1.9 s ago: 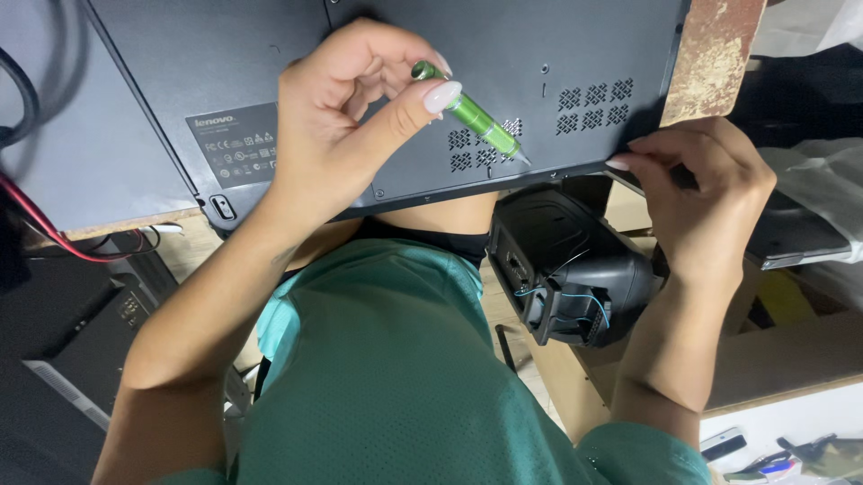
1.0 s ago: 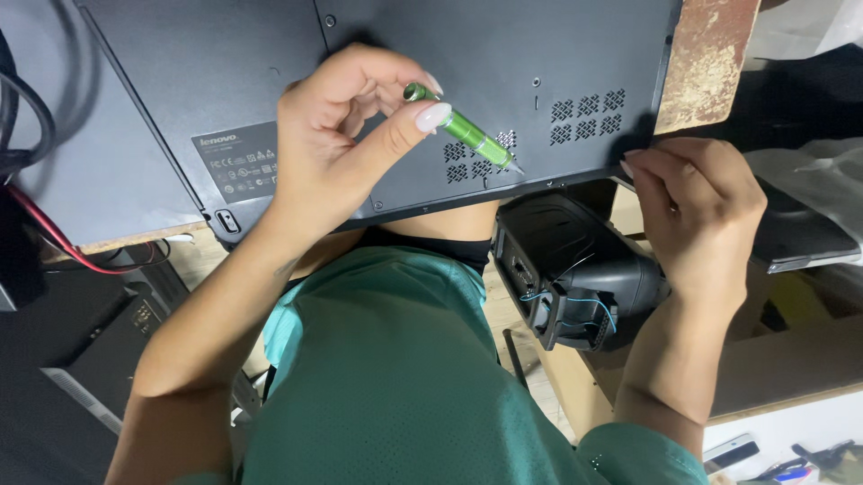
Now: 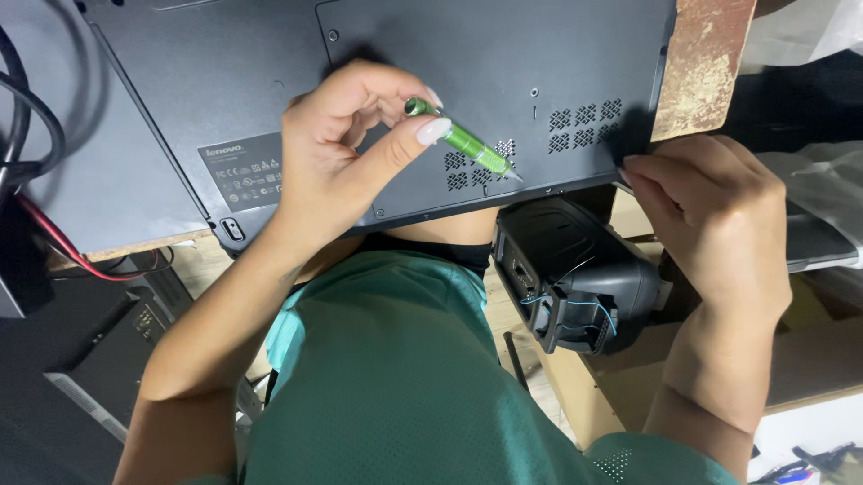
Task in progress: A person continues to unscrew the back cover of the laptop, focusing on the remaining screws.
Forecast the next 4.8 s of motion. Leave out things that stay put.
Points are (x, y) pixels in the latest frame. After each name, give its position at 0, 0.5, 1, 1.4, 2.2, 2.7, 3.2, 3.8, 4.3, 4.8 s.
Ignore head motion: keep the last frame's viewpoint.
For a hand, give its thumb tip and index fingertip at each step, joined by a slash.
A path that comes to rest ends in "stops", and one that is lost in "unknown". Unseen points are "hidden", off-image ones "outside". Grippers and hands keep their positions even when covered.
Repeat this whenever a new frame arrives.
green precision screwdriver: (465, 141) (465, 143) (466, 143) (465, 143) (470, 146) (472, 147) (471, 147) (487, 137) (522, 142) (515, 154)
left hand: (439, 128)/(430, 105) (437, 128)/(430, 108) (438, 130)/(429, 107) (434, 129)/(427, 109) (433, 132)/(426, 111) (437, 133)/(430, 111) (437, 132)/(426, 112) (452, 128)/(440, 104) (478, 147)/(471, 130) (483, 164)/(494, 143)
right hand: (635, 159)/(636, 167) (635, 162)/(629, 168) (628, 162)/(630, 165) (660, 146)/(675, 145) (622, 177)/(642, 153) (620, 176)/(644, 157) (623, 177)/(647, 162) (623, 180)/(646, 159) (625, 180)/(641, 160) (622, 170)/(644, 152)

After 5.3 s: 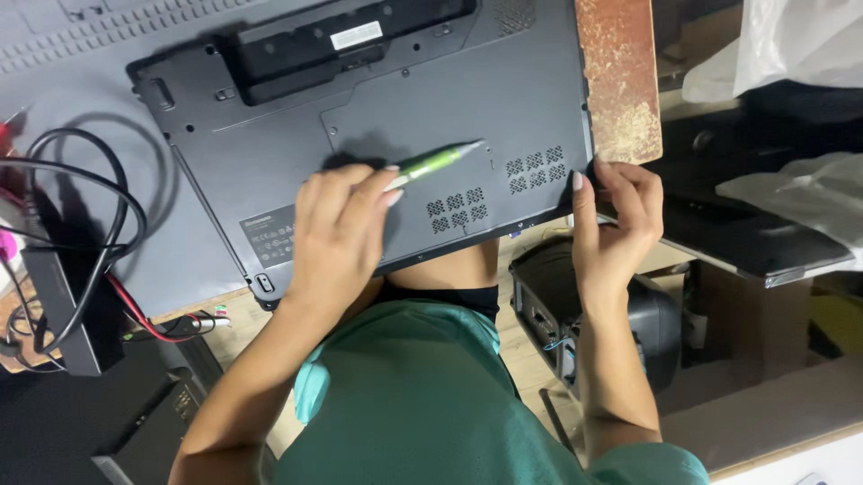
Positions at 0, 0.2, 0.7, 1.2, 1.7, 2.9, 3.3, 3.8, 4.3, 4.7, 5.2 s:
green precision screwdriver: (415, 171) (345, 155) (264, 163) (269, 160) (263, 152) (454, 132) (535, 178) (552, 189) (537, 193) (532, 196) (536, 200)
left hand: (388, 192)/(395, 176) (316, 187)/(317, 170) (250, 195)/(239, 185) (260, 192)/(241, 172) (255, 174)/(240, 161) (337, 207)/(307, 187) (355, 256)/(353, 261) (353, 258)/(358, 259) (292, 195)/(302, 225) (331, 207)/(314, 219) (330, 211)/(327, 202)
right hand: (579, 175)/(600, 159) (584, 176)/(597, 162) (559, 96)/(570, 55) outside outside (416, 136)/(426, 118) (532, 171)/(525, 169) (549, 183)/(541, 182) (529, 186)/(525, 185) (519, 193)/(515, 193) (528, 194)/(525, 193)

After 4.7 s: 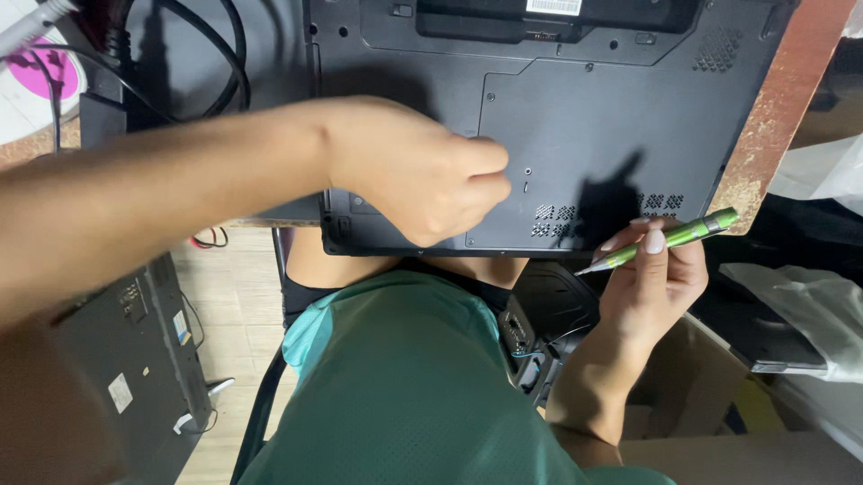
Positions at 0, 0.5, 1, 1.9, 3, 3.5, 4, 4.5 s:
green precision screwdriver: (661, 240) (652, 242) (756, 249) (781, 262) (754, 255) (753, 253) (532, 231) (477, 210)
left hand: (470, 179)/(438, 183) (456, 180)/(455, 170) (452, 180)/(447, 172) (470, 171)/(454, 177) (489, 168)/(500, 207) (483, 174)/(482, 216) (468, 229)/(449, 169) (451, 239)/(432, 143)
right hand: (654, 233)/(638, 228) (649, 234)/(638, 230) (786, 237)/(738, 224) (813, 245)/(761, 215) (787, 240)/(735, 220) (779, 231)/(736, 202) (519, 216)/(497, 194) (470, 181)/(462, 185)

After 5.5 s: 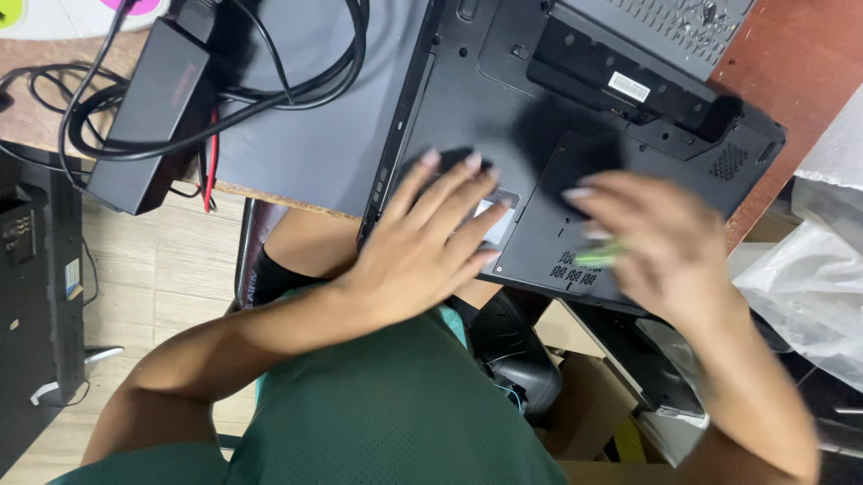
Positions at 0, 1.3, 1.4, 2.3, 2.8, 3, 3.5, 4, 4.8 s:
green precision screwdriver: (620, 252) (558, 303) (547, 309) (520, 325) (507, 326) (512, 325) (510, 305) stops
left hand: (502, 254)/(506, 198) (499, 278)/(497, 247) (501, 278)/(498, 251) (496, 259)/(489, 269) (510, 280)/(497, 286) (511, 280)/(498, 283) (526, 285)/(504, 273) (512, 267)/(499, 269) (513, 263)/(505, 261)
right hand: (608, 236)/(581, 203) (527, 289)/(539, 278) (514, 288)/(524, 280) (499, 317)/(518, 312) (472, 357)/(502, 333) (473, 359)/(504, 353) (470, 359)/(515, 338) (493, 348)/(497, 338) (491, 376)/(521, 358)

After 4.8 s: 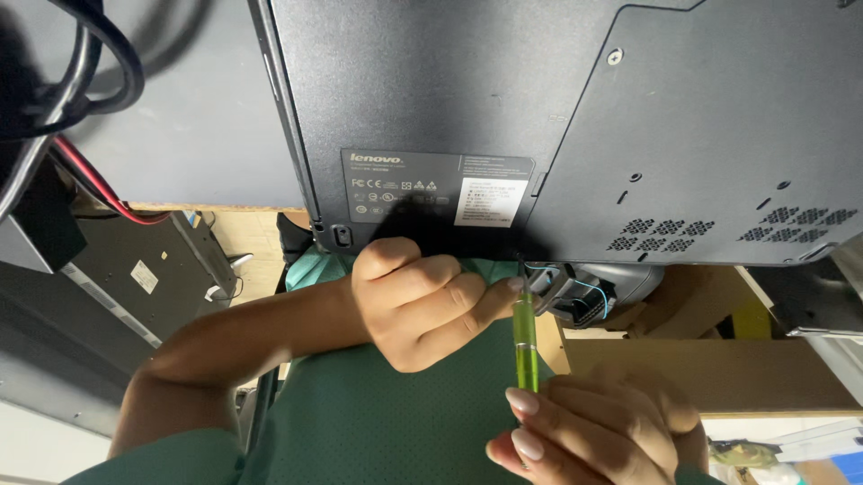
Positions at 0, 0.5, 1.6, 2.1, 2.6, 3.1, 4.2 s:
green precision screwdriver: (526, 353) (534, 360) (539, 364) (538, 364) (534, 364) (527, 361) (553, 369)
left hand: (521, 290)/(509, 284) (530, 296)/(531, 297) (530, 310)/(521, 300) (534, 333)/(535, 303) (530, 306)/(504, 317) (523, 325)/(511, 318) (544, 299)/(531, 296)
right hand: (496, 429)/(527, 435) (508, 402)/(515, 431) (492, 413)/(563, 436) (544, 408)/(550, 409) (503, 425)/(547, 440) (518, 427)/(496, 426) (506, 440)/(585, 434)

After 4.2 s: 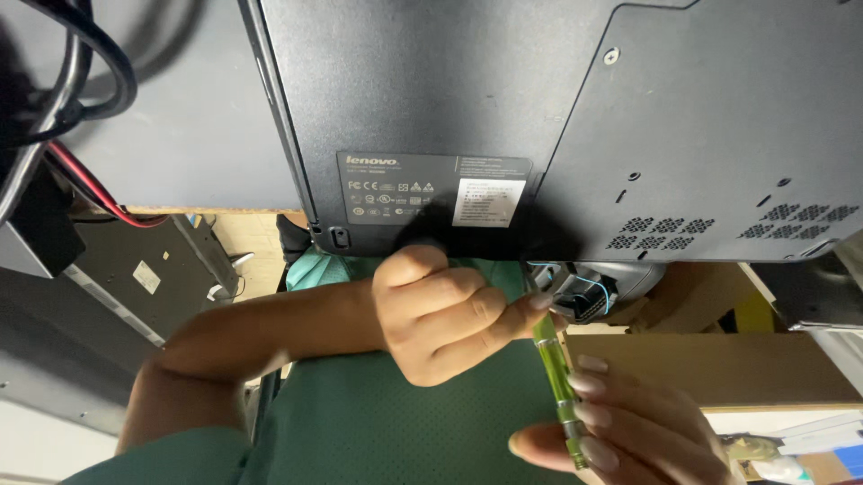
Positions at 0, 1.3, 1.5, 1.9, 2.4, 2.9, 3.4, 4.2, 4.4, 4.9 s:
green precision screwdriver: (557, 369) (534, 359) (533, 359) (544, 361) (537, 358) (539, 366) (533, 361) (555, 353) (576, 342) (600, 316)
left hand: (547, 301)/(534, 297) (554, 312)/(533, 292) (560, 305)/(523, 294) (565, 300)/(526, 288) (561, 309)/(542, 290) (568, 303)/(519, 294) (563, 315)/(537, 285) (526, 273)/(489, 260) (513, 274)/(478, 268) (496, 346)/(438, 337)
right hand: (510, 439)/(589, 434) (515, 428)/(521, 412) (515, 424)/(508, 403) (484, 420)/(553, 434) (495, 450)/(492, 441) (498, 454)/(547, 436) (496, 443)/(507, 424) (556, 427)/(562, 432) (606, 447)/(585, 409) (607, 329)/(651, 311)

